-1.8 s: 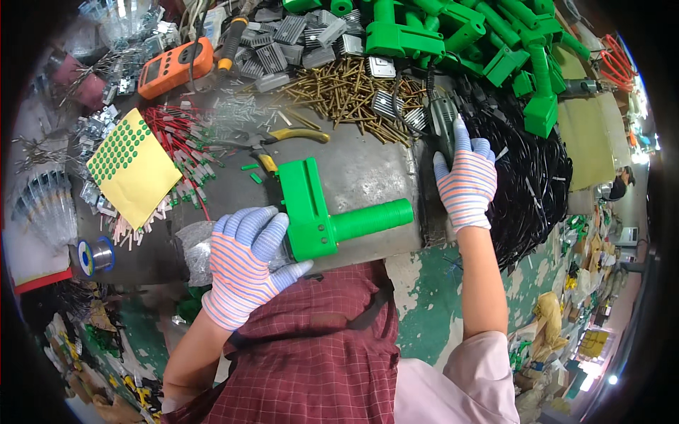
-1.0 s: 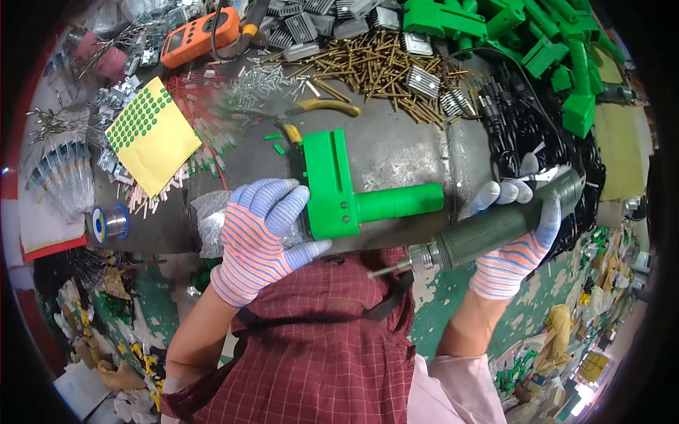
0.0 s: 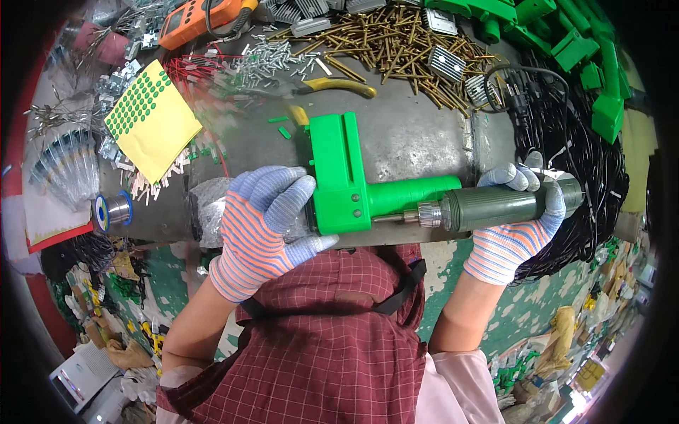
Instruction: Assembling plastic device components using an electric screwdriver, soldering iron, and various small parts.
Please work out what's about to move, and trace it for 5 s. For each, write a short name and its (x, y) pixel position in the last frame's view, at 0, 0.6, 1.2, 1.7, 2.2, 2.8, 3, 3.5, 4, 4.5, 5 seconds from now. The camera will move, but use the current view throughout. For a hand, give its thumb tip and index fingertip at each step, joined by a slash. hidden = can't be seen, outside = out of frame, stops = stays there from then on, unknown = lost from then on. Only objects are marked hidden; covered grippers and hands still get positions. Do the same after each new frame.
green plastic housing with bubble-wrapped metal element: (338, 198) (339, 201) (336, 205) (330, 205) (330, 206) (331, 203) (330, 205) (331, 200) (325, 204) (326, 199) (333, 189)
dark green electric screwdriver: (493, 206) (489, 217) (490, 223) (500, 193) (487, 181) (484, 172) (484, 167) (518, 115) (511, 143) stops
finned aluminium heat sink: (480, 91) (480, 91) (480, 91) (480, 91) (480, 91) (480, 91) (480, 91) (480, 91) (480, 91) (480, 91) (455, 72)
left hand: (325, 240)/(316, 181) (335, 243)/(311, 183) (334, 248)/(309, 184) (318, 250)/(298, 184) (320, 251)/(301, 184) (323, 253)/(307, 182) (323, 251)/(305, 183) (291, 242)/(281, 191) (253, 210)/(259, 176) (329, 232)/(319, 206) (338, 220)/(318, 199)
right hand: (560, 191)/(542, 157) (566, 211)/(551, 162) (563, 219)/(552, 170) (567, 189)/(548, 136) (558, 169)/(537, 127) (549, 155)/(531, 126) (544, 142)/(525, 118) (513, 130)/(537, 94) (403, 176)/(412, 175) (359, 200)/(366, 187) (451, 88)/(454, 61)

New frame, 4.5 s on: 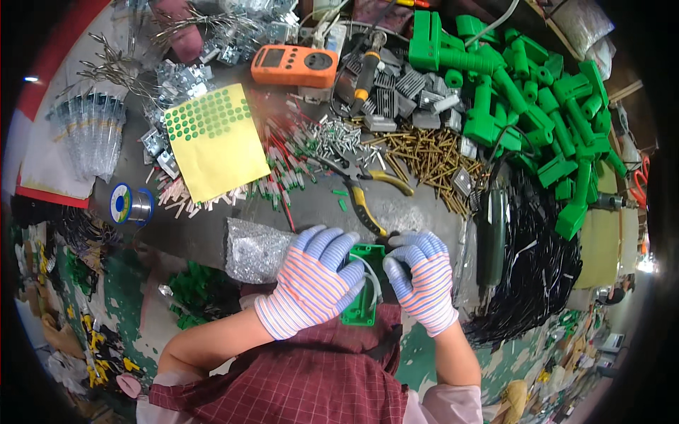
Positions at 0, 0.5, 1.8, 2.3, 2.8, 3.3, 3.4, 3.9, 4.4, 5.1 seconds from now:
green plastic housing with bubble-wrapped metal element: (364, 262) (375, 256) (366, 250) (370, 249) (369, 249) (359, 248) (354, 248) (393, 253) (391, 256) (367, 248)
finned aluminium heat sink: (471, 199) (465, 183) (374, 296) (371, 299) (367, 299) (349, 291) stops
left hand: (357, 287)/(355, 266) (372, 278)/(359, 261) (323, 275)/(320, 241) (322, 263)/(319, 235) (321, 266)/(319, 239) (313, 270)/(316, 239) (313, 267)/(313, 243) (484, 311)/(493, 296) (468, 312)/(465, 302) (284, 113)/(284, 104)
right hand: (387, 267)/(395, 258) (461, 197)/(469, 178) (362, 321)/(376, 285) (363, 323)/(376, 290) (362, 325)/(371, 288) (354, 311)/(354, 279) (343, 322)/(338, 286) (294, 268)/(316, 217) (303, 267)/(315, 224) (364, 306)/(372, 279)

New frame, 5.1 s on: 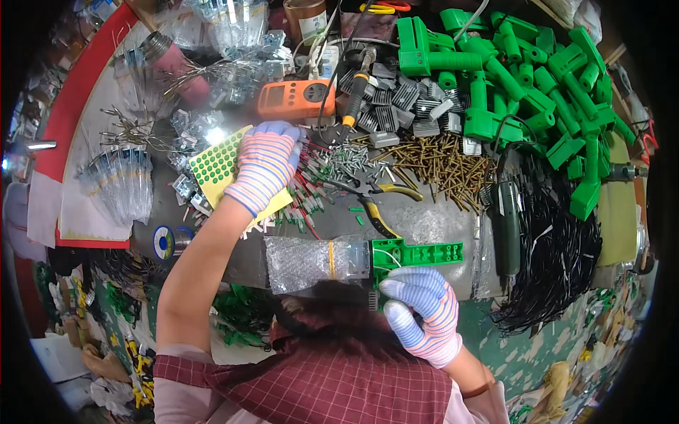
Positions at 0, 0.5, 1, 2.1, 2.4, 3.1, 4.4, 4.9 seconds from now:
green indicator lamp with red lead: hidden (391, 209) (410, 247) (463, 243) (457, 247) (453, 252) (419, 260) (411, 256)
yellow sheet of green stickers: (228, 175) (228, 175) (228, 175) (214, 193) (228, 203) stops
left hand: (296, 145)/(295, 136) (353, 223)/(345, 214) (382, 272)/(376, 264) (249, 190)/(243, 182) (258, 162)/(265, 153) (248, 176)/(260, 169) (300, 226)/(313, 212) (304, 235)/(318, 234)
right hand: (381, 309)/(385, 286) (391, 262)/(392, 236) (435, 224)/(417, 220) (461, 250)/(461, 240) (453, 257)/(452, 249) (448, 262)/(448, 252) (422, 266)/(423, 259) (412, 266)/(410, 254)

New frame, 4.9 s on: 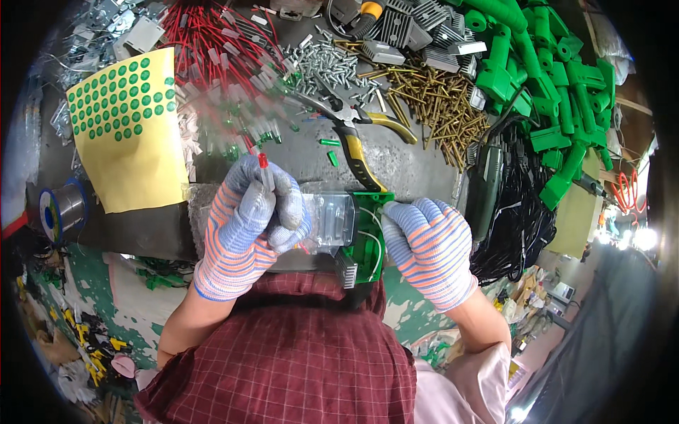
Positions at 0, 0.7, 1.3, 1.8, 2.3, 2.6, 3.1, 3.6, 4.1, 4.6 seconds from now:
green indicator lamp with red lead: (386, 212) (396, 217) (410, 227) (410, 227) (410, 227) (410, 227) (412, 235) (400, 220) (427, 215) (385, 229)
red indicator lamp with red lead: (265, 175) (310, 211) (401, 250) (393, 240) (383, 236) (386, 241) (390, 248) (394, 255) (394, 255) (382, 237)
left hand: (257, 189)/(278, 187) (298, 238)/(308, 224) (342, 260)/(358, 220) (331, 249)/(370, 213) (337, 249)/(365, 202) (338, 251)/(362, 201) (339, 250)/(365, 202) (331, 258)/(362, 201) (334, 256)/(366, 197) (328, 255)/(359, 193)
right hand: (390, 227)/(393, 214) (397, 240)/(407, 218) (409, 265)/(414, 248) (394, 255)/(398, 241) (383, 248)/(385, 237) (391, 245)/(414, 220) (375, 245)/(384, 220) (373, 232)/(383, 227) (390, 215)/(399, 208) (412, 243)/(415, 237)

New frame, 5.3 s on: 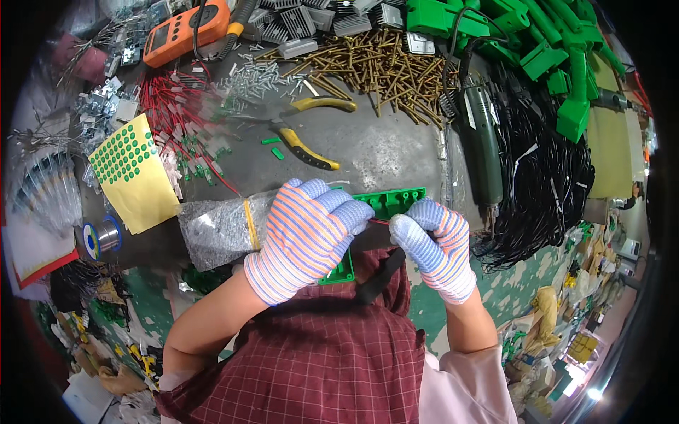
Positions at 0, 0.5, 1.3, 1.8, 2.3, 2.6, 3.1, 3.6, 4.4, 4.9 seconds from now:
green plastic housing with bubble-wrapped metal element: (345, 214) (336, 217) (336, 214) (334, 214) (319, 222) stops
green indicator lamp with red lead: (380, 223) (363, 221) (362, 224) (362, 200) (368, 207) (375, 197) (374, 187) (366, 181) hidden hidden
red indicator lamp with red lead: (382, 224) (375, 236) (379, 233) (369, 225) (328, 234) (339, 216) (339, 200) (330, 194) hidden hidden
left hand: (360, 229)/(361, 213) (332, 222)/(334, 205) (326, 224)/(333, 213) (329, 228)/(329, 212) (312, 242)/(312, 232) (295, 201)/(295, 185) (317, 200)/(319, 189) (312, 203)/(313, 198) (331, 207)/(333, 190) (342, 208)/(341, 199)
right hand: (392, 225)/(399, 239) (435, 281)/(421, 260) (356, 236)/(364, 225) (351, 231)/(365, 186) (332, 245)/(328, 219) (336, 236)/(341, 221) (335, 217)/(341, 211) (323, 213)/(328, 209) (353, 195)/(361, 194) (372, 220)/(346, 190)

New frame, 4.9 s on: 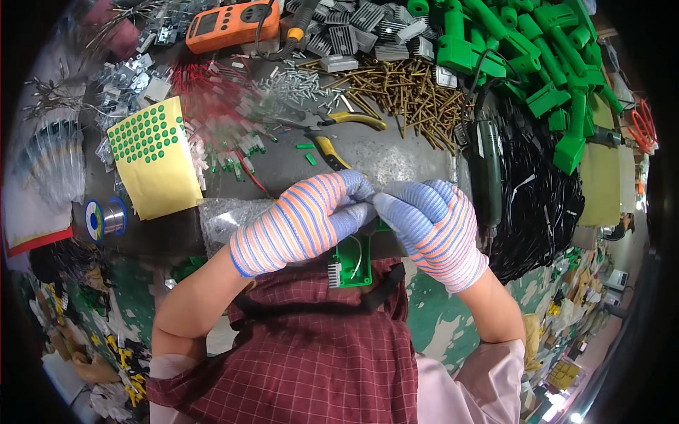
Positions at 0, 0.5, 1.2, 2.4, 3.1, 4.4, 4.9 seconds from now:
green plastic housing with bubble-wrapped metal element: (353, 231) (353, 231) (349, 221) (341, 224) (345, 225) (355, 221) (355, 221)
green indicator lamp with red lead: hidden (385, 203) hidden hidden hidden (394, 220) (393, 221)
left hand: (368, 213)/(367, 205) (363, 202)/(358, 192) (359, 207)/(362, 197) (373, 218)/(372, 206) (374, 215)/(369, 203) (363, 203)/(355, 194) (365, 205)/(355, 193)
right hand: (394, 226)/(377, 197) (391, 209)/(387, 196) (379, 205)/(390, 220) (372, 117)/(369, 109) (312, 85)/(312, 73) (394, 196)/(392, 183) (383, 198)/(380, 187)

